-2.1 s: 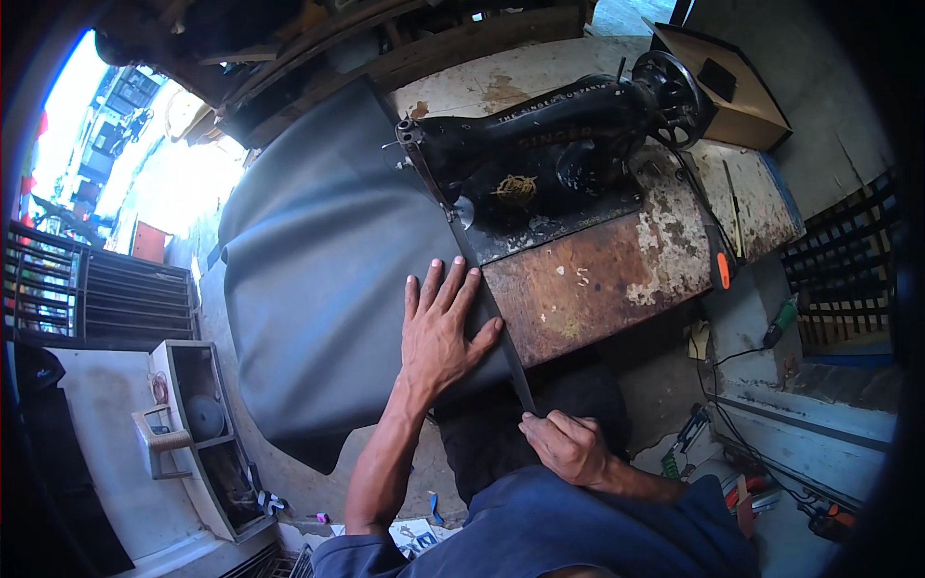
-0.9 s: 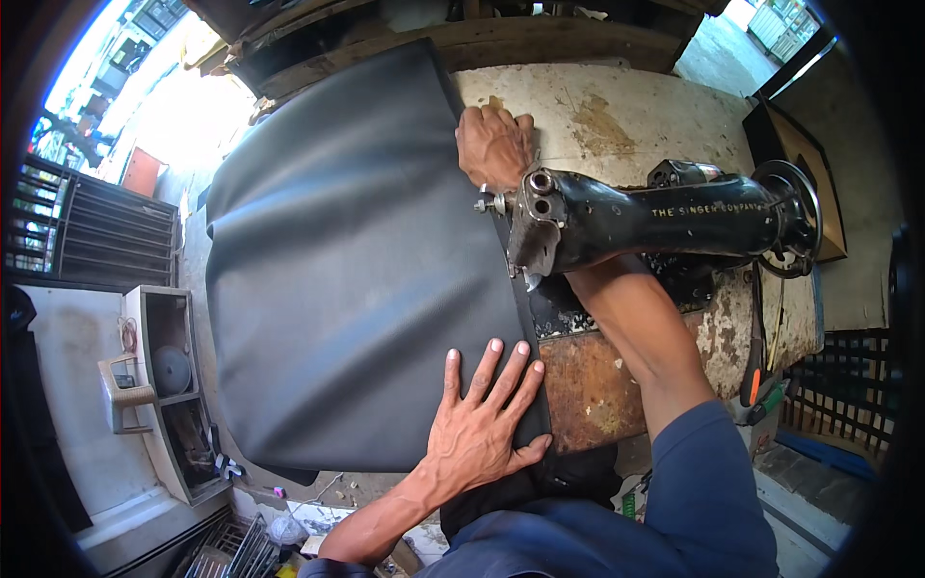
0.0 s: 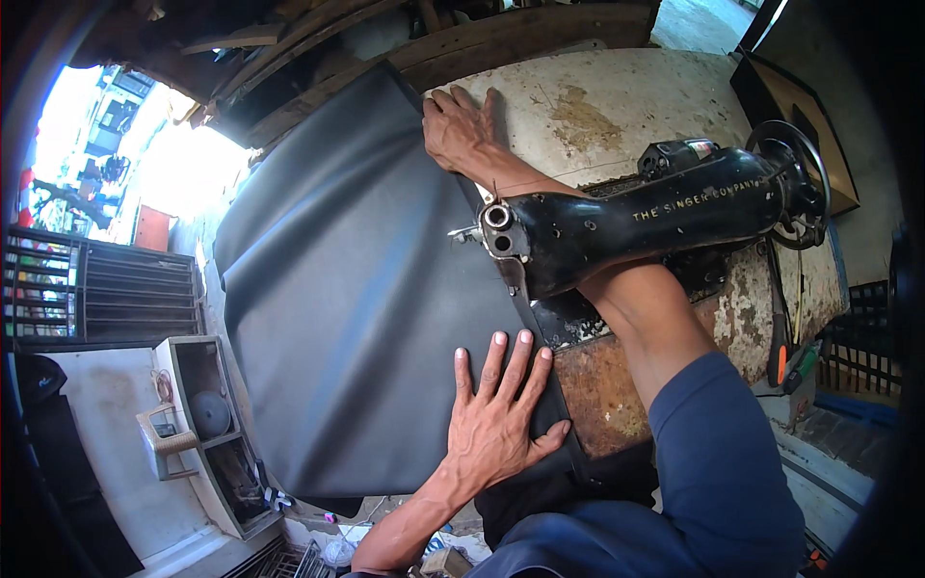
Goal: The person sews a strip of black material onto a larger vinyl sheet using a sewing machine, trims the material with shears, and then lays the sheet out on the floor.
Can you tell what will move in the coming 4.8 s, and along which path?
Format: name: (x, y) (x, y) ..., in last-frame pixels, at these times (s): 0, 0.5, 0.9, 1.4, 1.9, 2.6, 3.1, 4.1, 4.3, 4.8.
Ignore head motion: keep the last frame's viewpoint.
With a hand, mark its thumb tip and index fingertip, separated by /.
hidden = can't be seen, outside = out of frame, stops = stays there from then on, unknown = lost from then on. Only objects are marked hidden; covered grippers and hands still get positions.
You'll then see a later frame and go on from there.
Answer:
large black vinyl sheet: (376, 296) (368, 287) (370, 284) (374, 278) (378, 288) (386, 346) (376, 330) (364, 312) (366, 306) (363, 297)
narrow black strip: (474, 202) (475, 209) (476, 217) (488, 226) (514, 228) (522, 316) (520, 302) (522, 299) (524, 297) (519, 281)
left hand: (564, 427)/(542, 355) (557, 412)/(535, 339) (550, 399)/(528, 325) (542, 385)/(523, 316) (550, 373)/(533, 304) (549, 403)/(538, 345) (546, 406)/(540, 345) (535, 381)/(528, 316) (532, 376)/(527, 311) (526, 364)/(523, 300)
right hand: (435, 135)/(429, 107) (429, 116)/(422, 98) (421, 112)/(419, 89) (422, 107)/(416, 78) (426, 90)/(426, 71) (568, 480)/(565, 439) (577, 477)/(566, 442) (565, 475)/(559, 434) (564, 472)/(557, 433) (557, 471)/(554, 429)

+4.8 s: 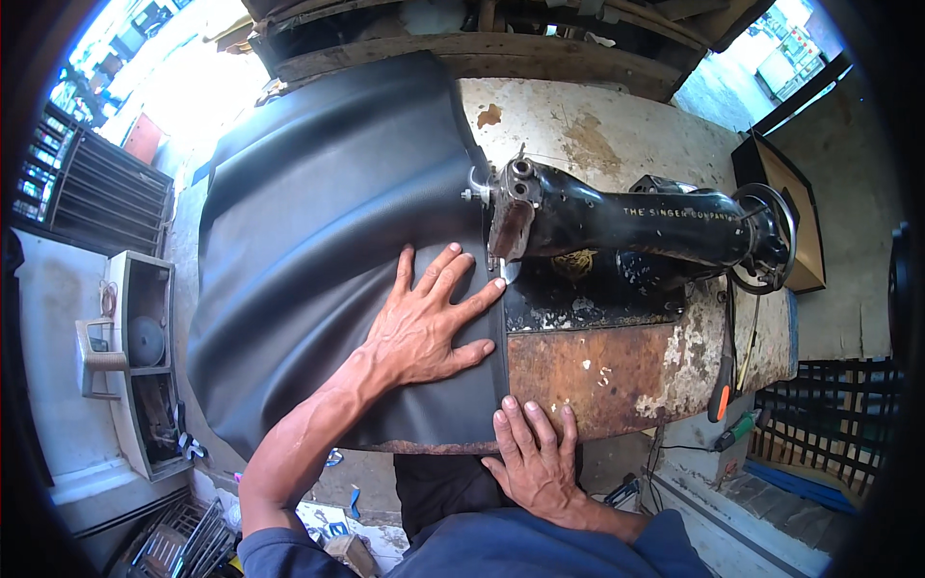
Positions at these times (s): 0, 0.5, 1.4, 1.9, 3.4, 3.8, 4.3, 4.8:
large black vinyl sheet: (347, 238) (348, 226) (365, 214) (365, 203) (350, 189) (347, 183) (352, 176) (361, 169)
narrow black strip: (496, 267) (473, 264) (482, 280) (490, 280) (478, 190) (476, 182) (477, 181) (477, 174)
left hand: (485, 343)/(498, 281) (479, 346)/(493, 289) (467, 369)/(488, 315) (467, 352)/(492, 298) (460, 332)/(499, 301) (462, 320)/(498, 293) (460, 315)/(500, 306) (458, 296)/(487, 283)
right hand: (490, 462)/(498, 415) (484, 460)/(495, 410) (499, 442)/(495, 403) (459, 457)/(499, 391) (464, 410)/(500, 344) (464, 399)/(500, 331) (465, 384)/(503, 316) (461, 369)/(504, 301)

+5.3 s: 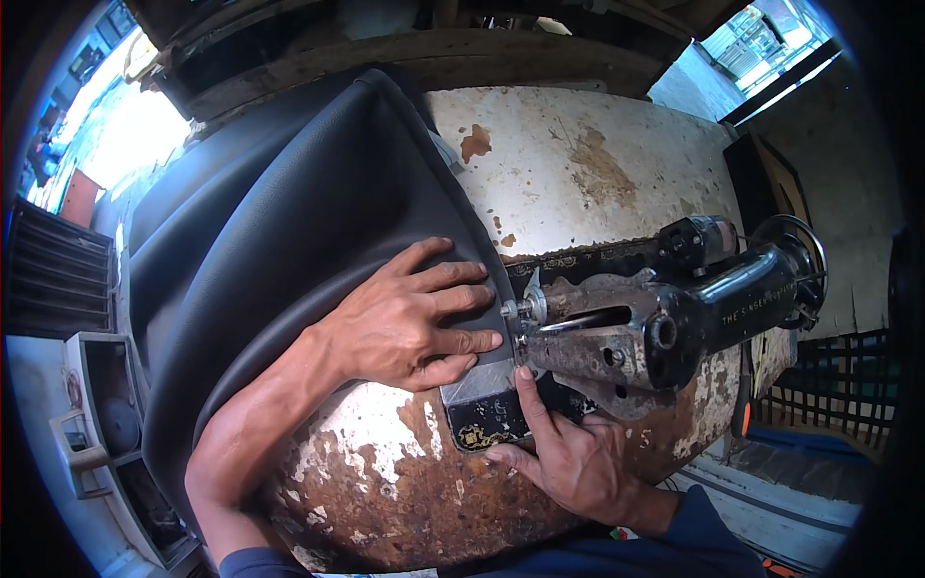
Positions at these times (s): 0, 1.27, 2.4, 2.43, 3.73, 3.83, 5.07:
large black vinyl sheet: (303, 231) (291, 243) (257, 350) (254, 357) (249, 509) (253, 488) (227, 406)
orange-handled shears: hidden hidden hidden hidden (324, 528) (324, 528) (342, 508)
sewing machine handwheel: (792, 272) (792, 272) (763, 251) (759, 248) hidden hidden (794, 281)
left hand: (464, 359)/(496, 339) (463, 358)/(495, 334) (465, 406)/(462, 348) (462, 414)/(456, 356) (330, 567)/(319, 561) (356, 548)/(352, 543) (330, 511)/(331, 510)
right hand: (495, 455)/(528, 369) (576, 252)/(535, 260) (787, 189)/(776, 185) (785, 199)/(773, 193) (385, 560)/(323, 560) (385, 541)/(319, 540) (362, 569)/(320, 557)

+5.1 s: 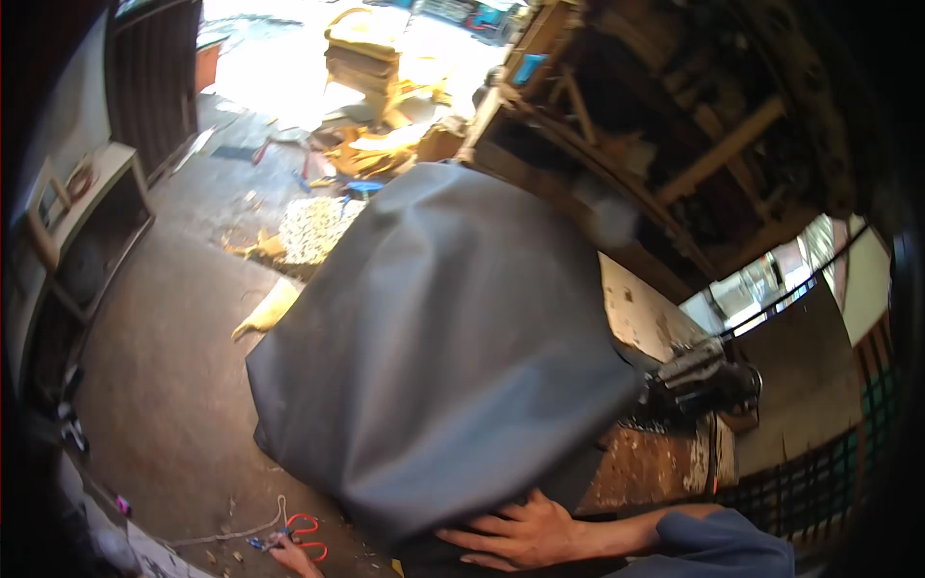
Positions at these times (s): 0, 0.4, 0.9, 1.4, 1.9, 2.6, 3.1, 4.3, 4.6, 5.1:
large black vinyl sheet: (441, 347) (592, 371) (524, 330) (524, 330) (555, 336) (617, 376) (621, 398) (615, 414) stops
narrow black strip: hidden (602, 350) (553, 310) (556, 309) (572, 331) (601, 361) (589, 374) (629, 393) stops
orange-handled shears: (301, 538) (417, 558) (679, 508) (645, 511) (653, 481) (723, 424) stops
black smartphone: hidden (766, 396) (766, 396) (766, 396) (766, 396) (766, 396) (759, 381) (735, 461) (694, 480) (678, 478)
left hand: (277, 535)/(276, 534) outside (588, 395)/(580, 374) (553, 440)/(544, 424) (585, 447)/(570, 428) (592, 532)/(587, 521) (602, 540)/(602, 531) (683, 511)/(674, 482) (669, 509)/(645, 480) (655, 505)/(632, 478)
right hand: (468, 554)/(442, 528) outside/(512, 547) (657, 507)/(634, 504) (620, 489)/(584, 513) (625, 460)/(583, 479) (598, 547)/(579, 542) (754, 372)/(753, 374) (693, 495)/(733, 442) (660, 522)/(706, 462) (640, 524)/(679, 468)

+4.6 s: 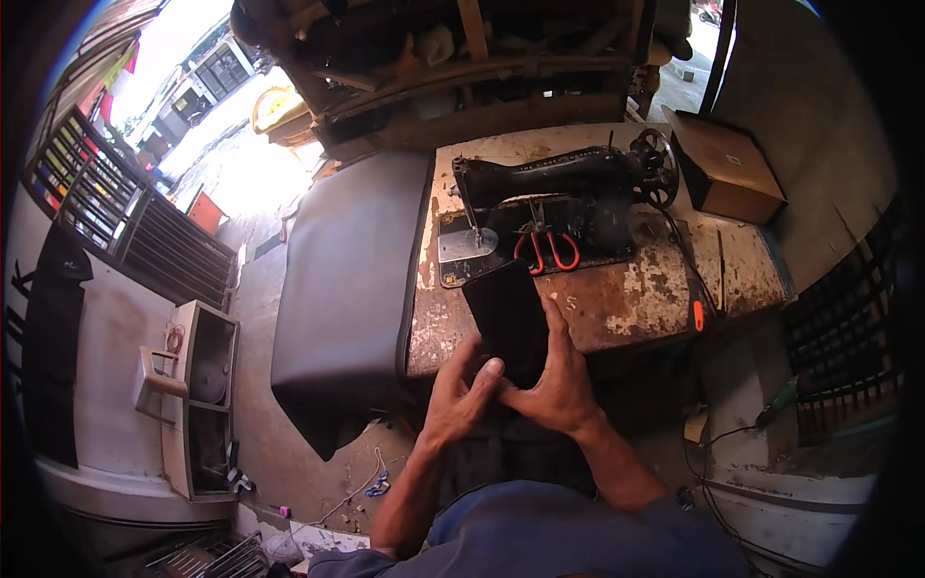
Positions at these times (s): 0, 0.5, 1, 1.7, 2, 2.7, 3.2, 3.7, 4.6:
large black vinyl sheet: (347, 289) (347, 289) (347, 289) (347, 289) (347, 289) (348, 283) (329, 295) (328, 308) (234, 360)
narrow black strip: (415, 260) (415, 260) (415, 260) (415, 260) (415, 260) (416, 257) (412, 263) (427, 267) (337, 366)
black smartphone: (507, 321) (493, 321) (471, 327) (480, 319) (481, 319) (720, 194) (716, 170) (716, 170) hidden
left hand: (497, 362)/(486, 331) (482, 359)/(477, 332) (446, 342)/(445, 302) (453, 342)/(450, 294) (454, 343)/(448, 291) (401, 383)/(402, 366) (408, 366)/(396, 363) (414, 378)/(408, 377) (263, 455)/(266, 454)
right hand: (496, 379)/(548, 292) (484, 383)/(532, 308) (475, 375)/(507, 319) (492, 351)/(514, 313) (487, 358)/(502, 316) (740, 191)/(715, 194) (701, 195)/(712, 188) (439, 346)/(402, 333) (334, 321)/(311, 327)

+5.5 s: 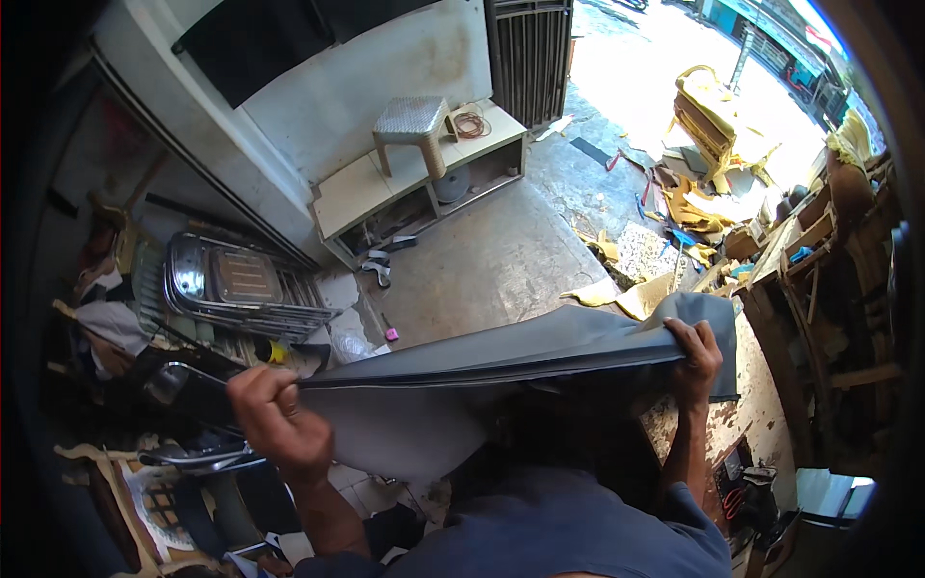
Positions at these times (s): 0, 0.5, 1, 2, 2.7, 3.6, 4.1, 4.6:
large black vinyl sheet: (499, 368) (441, 168) (429, 54) (459, 286) (489, 294) (496, 314) (493, 337) (527, 354)
left hand: (273, 380)/(278, 371) (134, 99)/(135, 97) (146, 100)/(150, 108) (265, 311)/(252, 318) (308, 272)/(309, 267) (458, 261)/(459, 255) (426, 300)/(430, 298) (531, 329)/(536, 326)
right hand: (683, 341)/(678, 316) (673, 187)/(675, 189) (776, 97)/(784, 110) (578, 424)/(603, 430) (588, 352)/(601, 351) (583, 301)/(586, 297) (551, 378)/(551, 374) (514, 396)/(517, 391)

